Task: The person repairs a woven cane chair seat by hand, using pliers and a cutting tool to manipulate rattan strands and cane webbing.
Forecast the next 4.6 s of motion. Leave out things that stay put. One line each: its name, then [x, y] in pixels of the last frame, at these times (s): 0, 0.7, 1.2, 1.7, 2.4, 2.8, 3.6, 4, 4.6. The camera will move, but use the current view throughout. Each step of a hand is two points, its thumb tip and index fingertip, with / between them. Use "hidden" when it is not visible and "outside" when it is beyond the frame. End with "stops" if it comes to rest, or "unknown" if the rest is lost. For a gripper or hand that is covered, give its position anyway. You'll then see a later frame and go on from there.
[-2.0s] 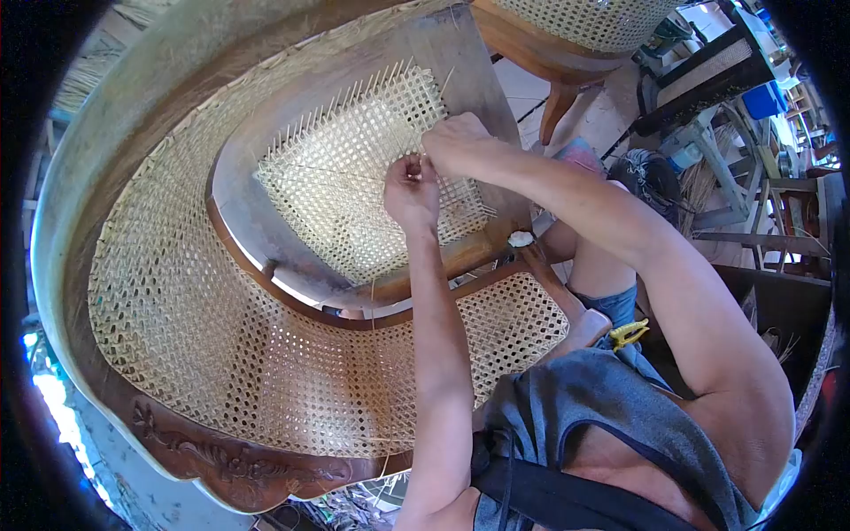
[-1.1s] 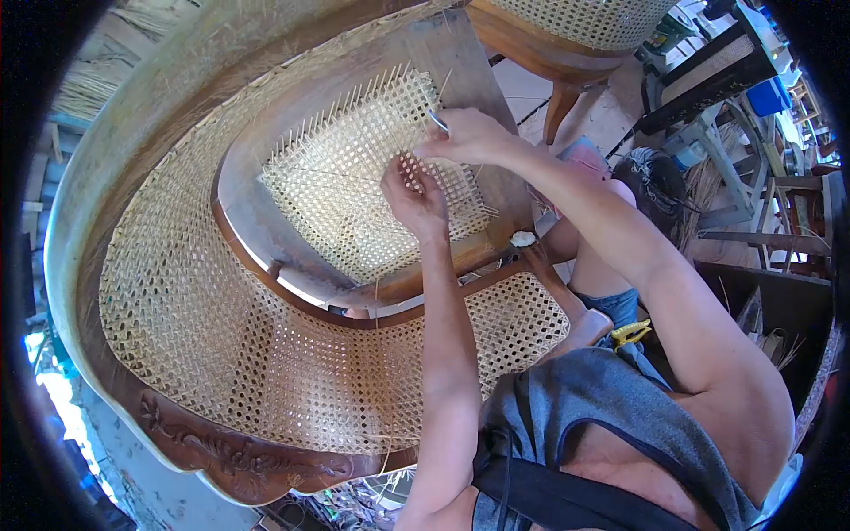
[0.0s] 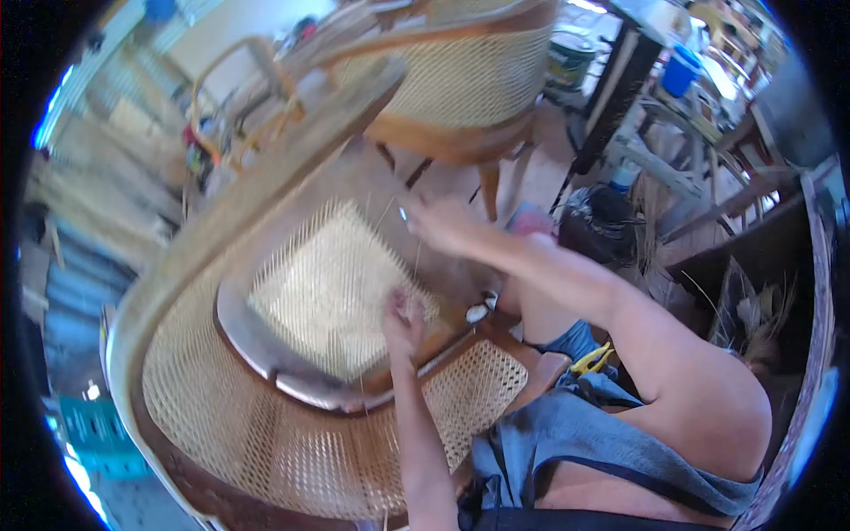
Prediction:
metal weaving tool with pale blue handle: [405, 215] [503, 367] [501, 392] [531, 346] [490, 310] [378, 262] [375, 265] [382, 238] [379, 253]
long thin rattan strand: [364, 378] [367, 408] [367, 408] [367, 408] [351, 388] [351, 395] [347, 397] [345, 391] [345, 390]
left hand: [420, 305]/[409, 298] [470, 349]/[446, 346] [454, 357]/[434, 352] [396, 303]/[390, 302] [375, 256]/[372, 254] [358, 280]/[361, 285] [365, 278]/[363, 281] [372, 277]/[368, 277] [362, 274]/[363, 274]
right hand: [420, 233]/[418, 219] [507, 387]/[519, 372] [505, 413]/[511, 401] [501, 354]/[508, 357] [467, 310]/[479, 313] [389, 256]/[393, 255] [380, 264]/[383, 262] [384, 240]/[400, 235] [392, 249]/[396, 249]

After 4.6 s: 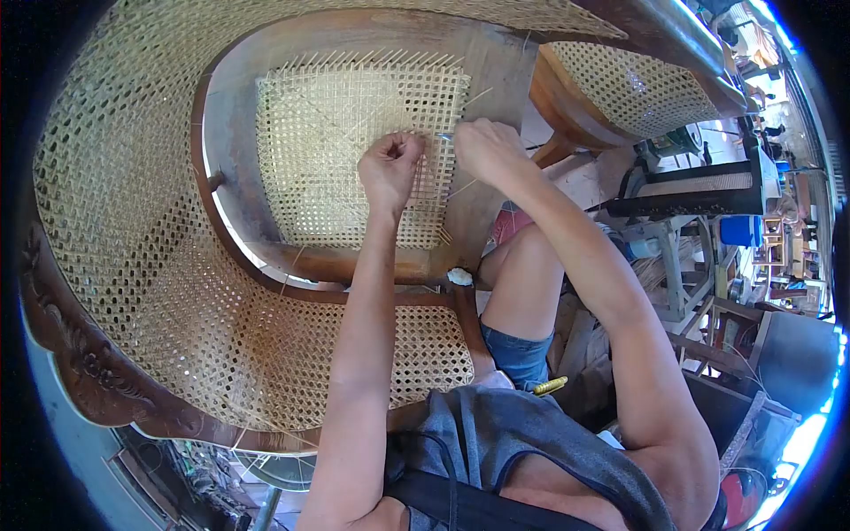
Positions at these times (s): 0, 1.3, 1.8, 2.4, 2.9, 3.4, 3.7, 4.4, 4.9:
metal weaving tool with pale blue handle: [452, 135] [486, 116] [456, 125] [456, 125] [487, 110] [459, 122] [458, 121] [533, 83] [406, 253]
long thin rattan strand: [299, 255] [315, 251] [299, 257] [306, 251] [312, 249] [302, 253] [302, 254] [310, 253] [320, 306]
left hand: [412, 140]/[411, 141] [454, 121]/[451, 119] [424, 131]/[421, 134] [439, 134]/[435, 129] [460, 116]/[459, 114] [438, 120]/[438, 122] [441, 124]/[437, 127] [448, 133]/[444, 123] [431, 228]/[439, 226]
right hand: [470, 143]/[470, 146] [486, 119]/[502, 131] [466, 131]/[466, 132] [469, 127]/[467, 128] [492, 110]/[506, 124] [477, 123]/[476, 119] [478, 122]/[476, 117] [515, 88]/[540, 95] [527, 304]/[524, 300]

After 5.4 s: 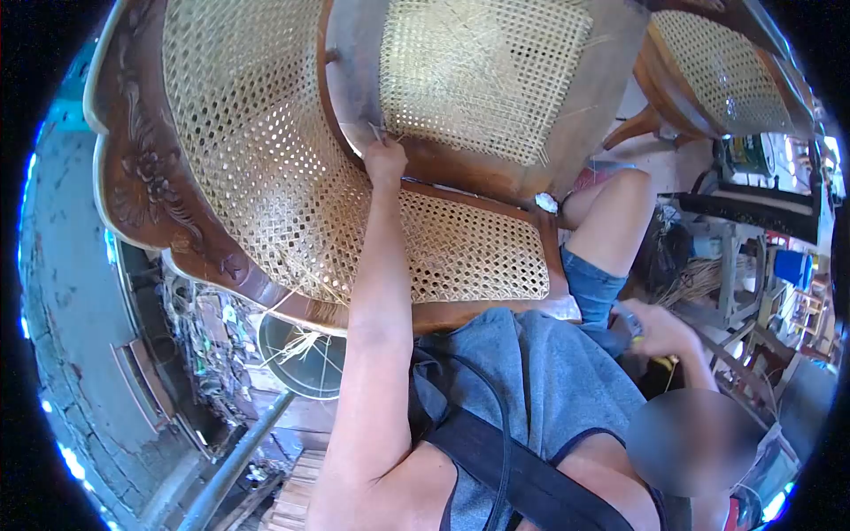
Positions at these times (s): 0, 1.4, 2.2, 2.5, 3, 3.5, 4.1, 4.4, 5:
yellow-handled cutters: [635, 332] [558, 220] [592, 307] stops
long thin rattan strand: [345, 246] [360, 253] [372, 279] [384, 140] [380, 137] [401, 182] [396, 182] [401, 182] [403, 176]
left hand: [387, 135]/[391, 149] [388, 142]/[383, 141] [395, 140]/[391, 143] [393, 140]/[391, 142] [392, 140]/[379, 132] [396, 143]/[373, 141] [393, 140]/[392, 143] stops
right hand: [634, 343]/[617, 307] [553, 234]/[558, 225] [570, 257]/[576, 248] [409, 136]/[402, 130] [411, 137]/[401, 133] [408, 141]/[402, 134] [405, 137]/[398, 133] [400, 138]/[397, 135] [397, 131]/[394, 126]

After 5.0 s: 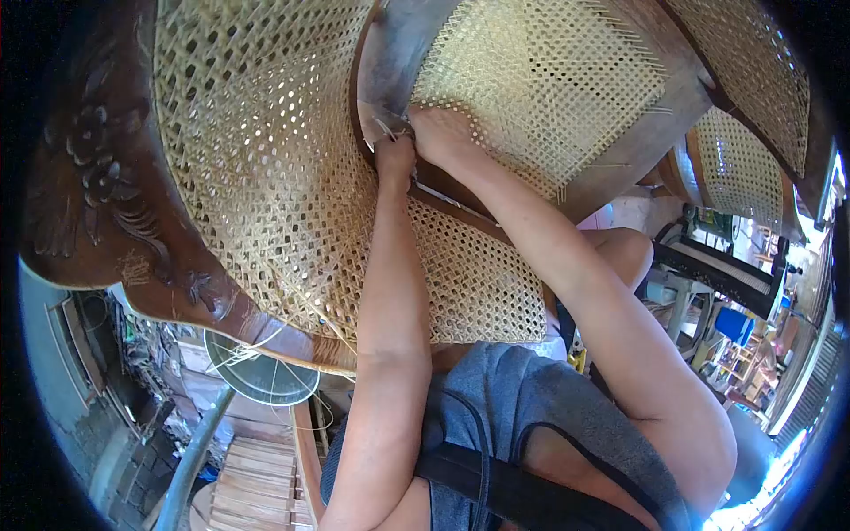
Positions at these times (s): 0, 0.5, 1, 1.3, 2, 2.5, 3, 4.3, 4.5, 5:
metal weaving tool with pale blue handle: [388, 131] [405, 121] [566, 171] [465, 148] [449, 129] [450, 129] [448, 130] [456, 178] stops
long thin rattan strand: [422, 186] [422, 181] [397, 181] [331, 236] [328, 268] [309, 299] [305, 296] [292, 311] stops
left hand: [402, 134]/[406, 136] [421, 121]/[420, 120] [488, 157]/[492, 156] [420, 133]/[421, 132] [423, 130]/[419, 132] stops
right hand: [425, 129]/[420, 120] [437, 129]/[437, 121] [574, 129]/[560, 127] [474, 162]/[473, 169] [461, 127]/[466, 127] [459, 130]/[466, 129] [463, 128]/[466, 129] [444, 147]/[451, 162] stops

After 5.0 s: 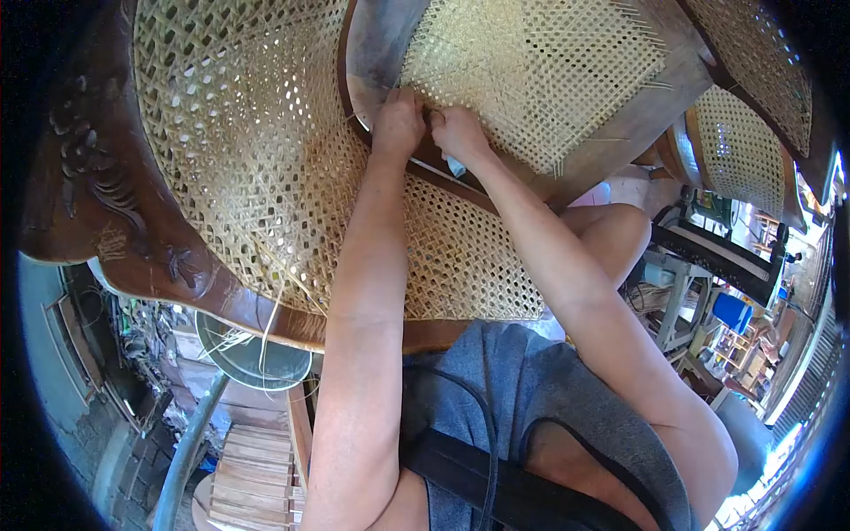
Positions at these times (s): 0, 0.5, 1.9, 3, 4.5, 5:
metal weaving tool with pale blue handle: [449, 153] [448, 151] [510, 89] [446, 119] [472, 130] [473, 131]
long thin rattan strand: [282, 292] [279, 286] [274, 269] [279, 282] [288, 275] [290, 277]
left hand: [416, 102]/[411, 98] [419, 105]/[416, 100] [478, 105]/[477, 100] [422, 105]/[416, 102] [433, 100]/[425, 100] [440, 103]/[437, 99]
right hand: [434, 114]/[439, 130] [433, 111]/[439, 125] [492, 91]/[509, 90] [451, 118]/[454, 115] [469, 118]/[472, 121] [465, 114]/[466, 114]

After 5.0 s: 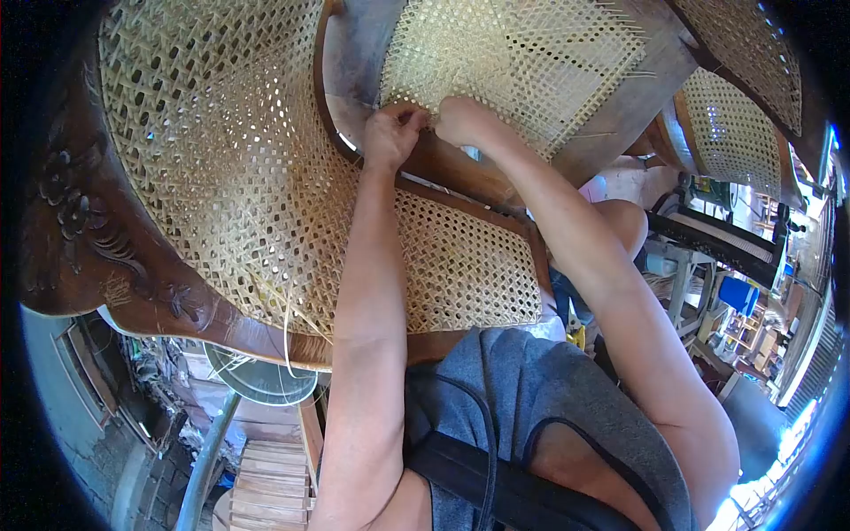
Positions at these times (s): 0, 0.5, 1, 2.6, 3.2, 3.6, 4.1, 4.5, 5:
metal weaving tool with pale blue handle: [457, 141] [530, 145] [453, 107] hidden [464, 129] [447, 121] stops
long thin rattan strand: [290, 299] [282, 305] [268, 287] [352, 239] [338, 224] [337, 233] [340, 243] [346, 245] [339, 227]
left hand: [421, 116]/[418, 112] [425, 118]/[420, 117] [390, 125]/[385, 123] [643, 152]/[640, 147] [424, 109]/[415, 104] [415, 106]/[405, 106] [423, 106]/[414, 105] [424, 108]/[417, 105] [426, 99]/[418, 98]
right hand: [447, 124]/[449, 124] [505, 112]/[517, 124] [441, 130]/[443, 129] [575, 209]/[566, 200] [469, 131]/[472, 136] [459, 124]/[460, 119] [459, 123]/[461, 119] [457, 128]/[461, 123] [453, 122]/[463, 124]

